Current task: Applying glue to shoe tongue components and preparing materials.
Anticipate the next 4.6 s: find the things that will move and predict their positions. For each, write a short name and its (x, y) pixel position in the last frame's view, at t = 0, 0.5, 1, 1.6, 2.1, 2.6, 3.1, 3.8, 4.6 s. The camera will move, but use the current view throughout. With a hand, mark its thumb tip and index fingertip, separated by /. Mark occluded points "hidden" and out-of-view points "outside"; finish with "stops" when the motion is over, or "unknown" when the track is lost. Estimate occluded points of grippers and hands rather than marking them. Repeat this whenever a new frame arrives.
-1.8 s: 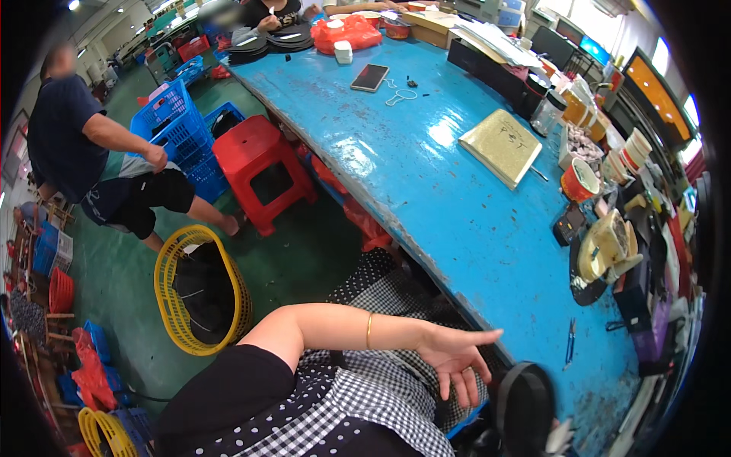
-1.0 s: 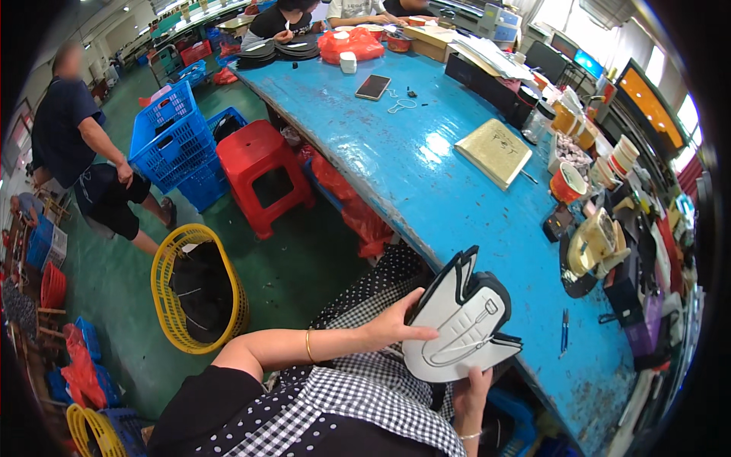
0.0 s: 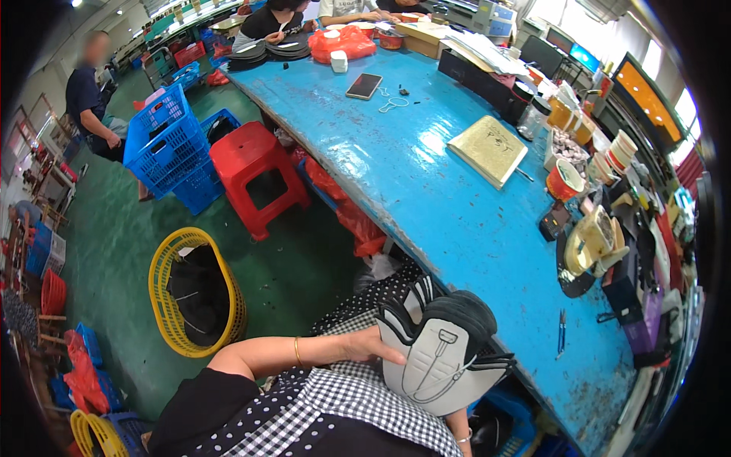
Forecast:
stack of white shoe uppers: (442, 350) (414, 331) (460, 323) (522, 299) (523, 299) (528, 304) (525, 296) stops
white rubber band: (466, 366) (469, 354) (533, 205) stops
metal clip glue applicator with white tip: hidden hidden (585, 244) (585, 244) (585, 244) (584, 245) (593, 255) (593, 255) (551, 281)
blue thread snips: (562, 331) (562, 331) (570, 335) (580, 338) (579, 332) stops
left hand: (401, 361)/(422, 343) (388, 331)/(402, 310) (440, 316)/(452, 294) (526, 285)/(518, 278) (526, 269)/(515, 275) (525, 287)/(515, 273) (508, 285)/(515, 251) (496, 282)/(515, 275) (502, 323)/(518, 312)
right hand: (452, 348)/(446, 338) (497, 343)/(491, 352) (548, 221)/(546, 224) (568, 346)/(575, 342) (533, 329)/(517, 350) (579, 250)/(584, 251) (590, 263)/(591, 263) (592, 264)/(595, 261) (541, 300)/(549, 293)

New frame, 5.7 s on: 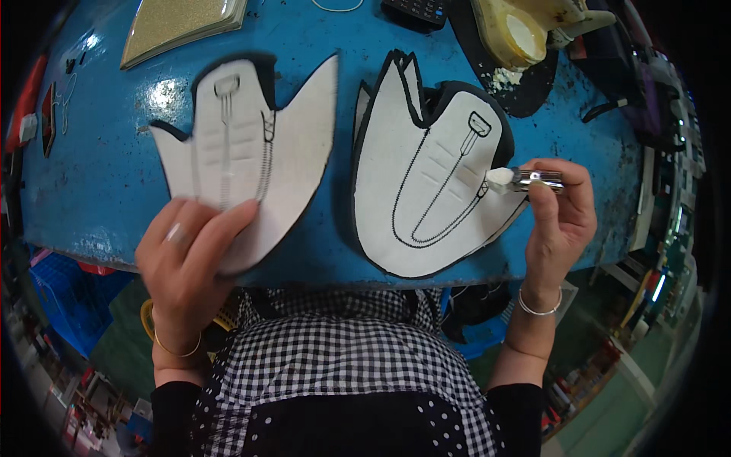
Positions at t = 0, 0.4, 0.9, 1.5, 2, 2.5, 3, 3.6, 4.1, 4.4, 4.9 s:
metal clip glue applicator with white tip: (525, 178) (471, 164) (513, 185) (477, 188) (458, 204) (561, 51) (557, 47) (488, 132) (558, 161) (510, 168) (482, 144)
white stitched shoe upper: (440, 181) (440, 181) (439, 172) (247, 158) (247, 158) hidden hidden hidden hidden hidden hidden
white stitched shoe upper: hidden hidden hidden (437, 177) (437, 177) (301, 166) (259, 154) (259, 154) (259, 154) hidden hidden
white stitched shoe upper: hidden hidden hidden hidden hidden (444, 178) (444, 178) (444, 178) (417, 206) (245, 134) (247, 137)
left hand: (251, 248)/(259, 209) (390, 287)/(414, 255) (396, 279)/(423, 252) (363, 272)/(394, 241) (391, 276)/(416, 247) (295, 284)/(340, 253) (396, 276)/(423, 244) (403, 277)/(422, 249) (389, 298)/(424, 275) (270, 236)/(284, 195) (398, 281)/(419, 249)
right hand: (529, 182)/(539, 164) (467, 175)/(483, 157) (508, 198)/(528, 175) (479, 191)/(493, 175) (452, 205)/(472, 193) (566, 54)/(567, 48) (561, 54)/(561, 49) (483, 146)/(497, 133) (561, 169)/(564, 152) (516, 171)/(524, 155) (485, 156)/(500, 143)

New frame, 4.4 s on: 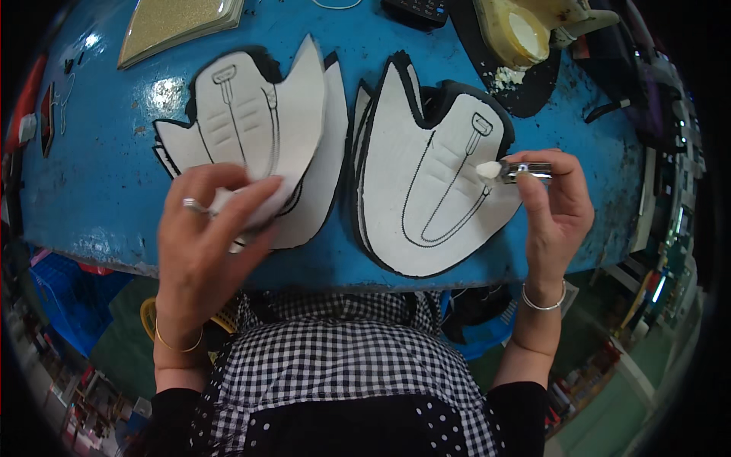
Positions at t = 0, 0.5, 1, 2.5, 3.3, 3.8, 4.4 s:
metal clip glue applicator with white tip: (514, 171) (487, 148) (561, 171) (540, 41) (477, 163) (536, 178) (470, 186)
white stitched shoe upper: (441, 181) (441, 181) (369, 235) hidden hidden hidden hidden
white stitched shoe upper: hidden hidden (472, 167) (281, 154) (243, 128) (243, 128) hidden
white stitched shoe upper: hidden hidden hidden (449, 179) (449, 179) (439, 177) (240, 148)
left hand: (268, 239)/(282, 197) (397, 284)/(420, 252) (348, 320)/(389, 319) (272, 263)/(310, 239) (400, 284)/(422, 251) (401, 275)/(428, 249) (350, 273)/(380, 234)
right hand: (519, 174)/(527, 158) (487, 157)/(503, 144) (576, 176)/(570, 162) (544, 38)/(550, 34) (475, 169)/(486, 158) (526, 186)/(538, 173) (469, 190)/(482, 176)

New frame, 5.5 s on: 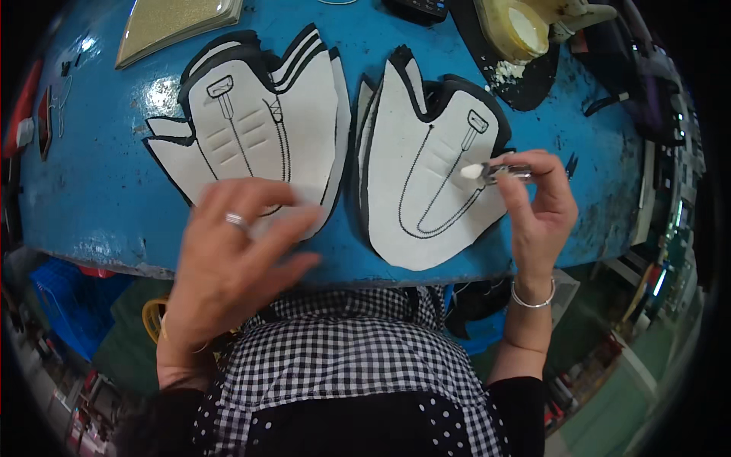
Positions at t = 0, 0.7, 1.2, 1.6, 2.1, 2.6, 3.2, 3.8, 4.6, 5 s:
metal clip glue applicator with white tip: (496, 171) (509, 167) (540, 35) (570, 76) (461, 182) (471, 200) (479, 177) (465, 173) hidden hidden
white stitched shoe upper: (440, 171) (440, 171) (416, 204) (353, 259) (231, 150) (231, 150) hidden hidden hidden hidden
white stitched shoe upper: hidden hidden hidden (472, 160) (472, 160) (436, 176) (240, 128) stops
white stitched shoe upper: hidden hidden hidden hidden hidden hidden (431, 167) (431, 167) (331, 227) (284, 296)
left hand: (294, 257)/(316, 215) (389, 274)/(417, 246) (397, 281)/(443, 258) (321, 342)/(374, 339) (386, 291)/(408, 256) (395, 261)/(420, 241) (344, 269)/(372, 229) (383, 244)/(404, 222) (376, 364)/(362, 368) (355, 395)/(342, 403)
right hand: (494, 175)/(505, 162) (500, 175)/(516, 156) (537, 35)/(545, 28) (585, 75)/(577, 66) (462, 181)/(470, 170) (459, 213)/(472, 198) (476, 181)/(485, 169) (452, 191)/(465, 168) (536, 109)/(534, 90) (556, 130)/(523, 115)

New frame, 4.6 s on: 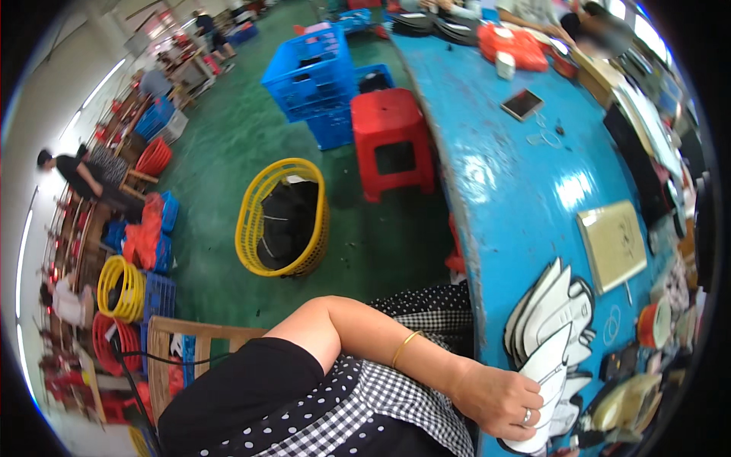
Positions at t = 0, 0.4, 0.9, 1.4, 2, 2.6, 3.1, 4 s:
metal clip glue applicator with white tip: hidden hidden hidden hidden (571, 442) (562, 451) (610, 429) (548, 435)
white stitched shoe upper: (546, 383) (519, 373) (493, 368) (475, 377) (472, 416) (550, 325) stops
left hand: (511, 428)/(521, 421) (487, 429)/(506, 422) (465, 431)/(464, 422) (446, 445)/(444, 437) (458, 417)/(483, 437) (495, 410)/(523, 418) (502, 425)/(514, 432) (496, 431)/(514, 431)
right hand: (570, 449)/(577, 443) (580, 448)/(574, 437) (575, 408)/(588, 408) (591, 374)/(602, 363) (574, 448)/(573, 443) (566, 456)/(565, 453) (610, 428)/(612, 430) (546, 435)/(554, 435)

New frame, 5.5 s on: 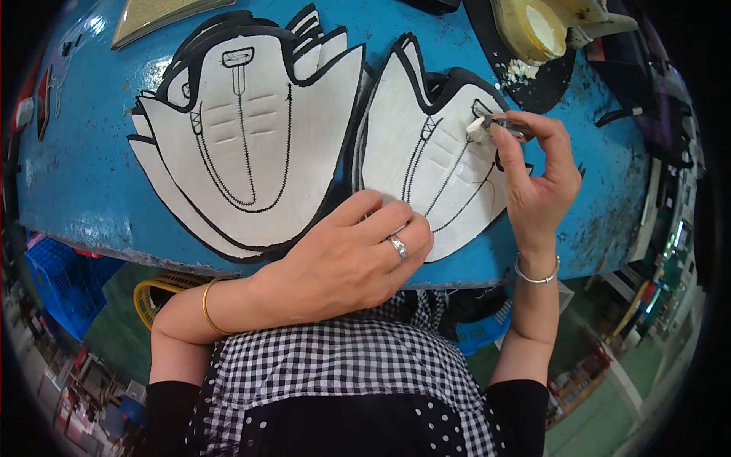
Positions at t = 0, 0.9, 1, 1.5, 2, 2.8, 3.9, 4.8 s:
metal clip glue applicator with white tip: (493, 126) (569, 45) (583, 57) (473, 180) (488, 187) (475, 141) (573, 50) (460, 178)
white stitched shoe upper: (439, 166) (452, 252) (429, 276) (240, 125) (240, 125) hidden hidden hidden
white stitched shoe upper: hidden hidden hidden (440, 171) (439, 168) (223, 112) hidden hidden
white stitched shoe upper: hidden hidden hidden hidden hidden (434, 161) (245, 87) (225, 99)
left hand: (397, 263)/(420, 237) (420, 318)/(471, 293) (400, 337)/(309, 343) (383, 292)/(418, 256) (405, 258)/(426, 235) (384, 252)/(409, 221) (247, 195)/(264, 154) (387, 241)/(408, 214)
right hand: (489, 138)/(505, 126) (572, 46)/(579, 37) (590, 62)/(593, 51) (469, 187)/(478, 173) (489, 194)/(500, 180) (473, 145)/(486, 135) (583, 54)/(588, 49) (459, 184)/(469, 174)

